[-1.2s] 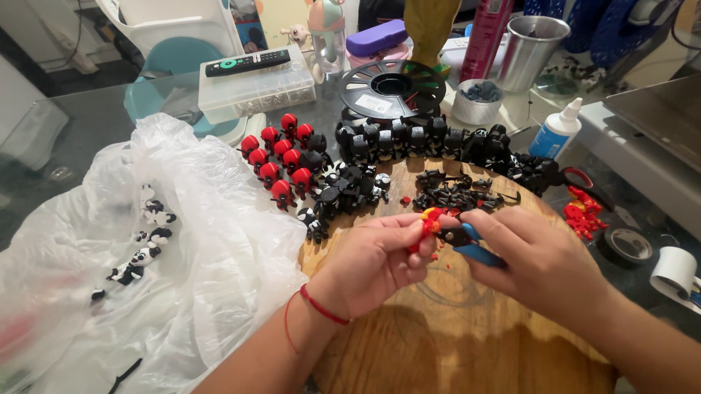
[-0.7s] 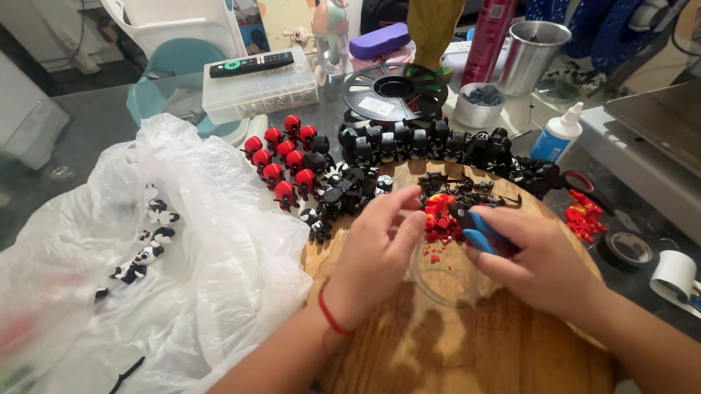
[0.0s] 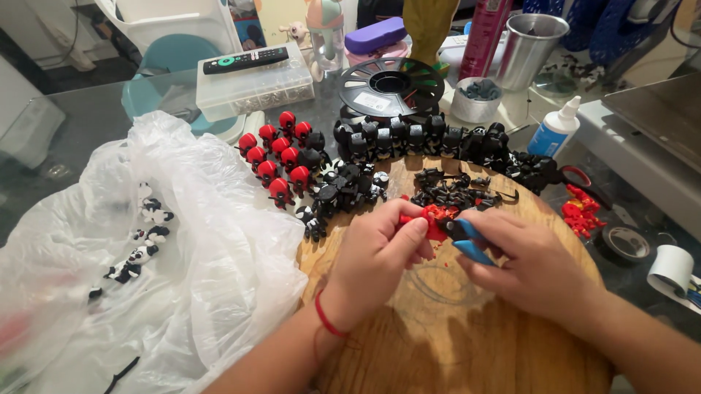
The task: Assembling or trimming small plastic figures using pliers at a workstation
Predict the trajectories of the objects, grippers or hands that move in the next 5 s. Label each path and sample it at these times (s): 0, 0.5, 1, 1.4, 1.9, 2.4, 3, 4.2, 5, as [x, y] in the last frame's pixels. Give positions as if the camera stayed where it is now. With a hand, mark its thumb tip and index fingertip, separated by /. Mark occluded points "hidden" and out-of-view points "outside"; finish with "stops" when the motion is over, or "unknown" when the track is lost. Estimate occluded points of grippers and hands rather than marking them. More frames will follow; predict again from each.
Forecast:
blue-handled cutting pliers: [469, 240] [477, 255] [502, 219] [470, 234] [470, 239] [475, 230] [477, 228] [477, 237] [477, 229]
small red plastic figure: [427, 224] [430, 221] [390, 204] [428, 224] [434, 232] [416, 224] [415, 231] [426, 240] [424, 234]
left hand: [424, 221]/[429, 233] [421, 220]/[431, 218] [385, 203]/[388, 208] [422, 226]/[434, 215] [430, 234]/[442, 218] [416, 225]/[421, 216] [418, 227]/[422, 229] [426, 240]/[427, 243] [424, 233]/[431, 233]
right hand: [460, 262]/[456, 225] [467, 273]/[437, 252] [487, 236]/[486, 205] [470, 260]/[470, 203] [469, 266]/[470, 204] [474, 260]/[474, 193] [469, 236]/[473, 205] [470, 253]/[462, 211] [471, 241]/[465, 207]

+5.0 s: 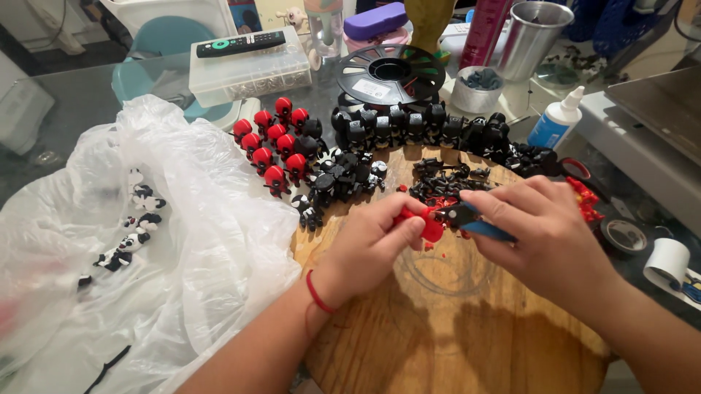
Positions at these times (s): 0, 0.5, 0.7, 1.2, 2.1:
small red plastic figure: [422, 224] [414, 208] [413, 210] [420, 219] [422, 217]
left hand: [422, 223]/[429, 223] [411, 205]/[421, 201] [414, 216]/[423, 203] [421, 222]/[429, 207] [422, 220]/[433, 211]
right hand: [470, 232]/[465, 197] [465, 235]/[466, 196] [467, 233]/[473, 181] [460, 230]/[467, 194] [459, 229]/[465, 193]

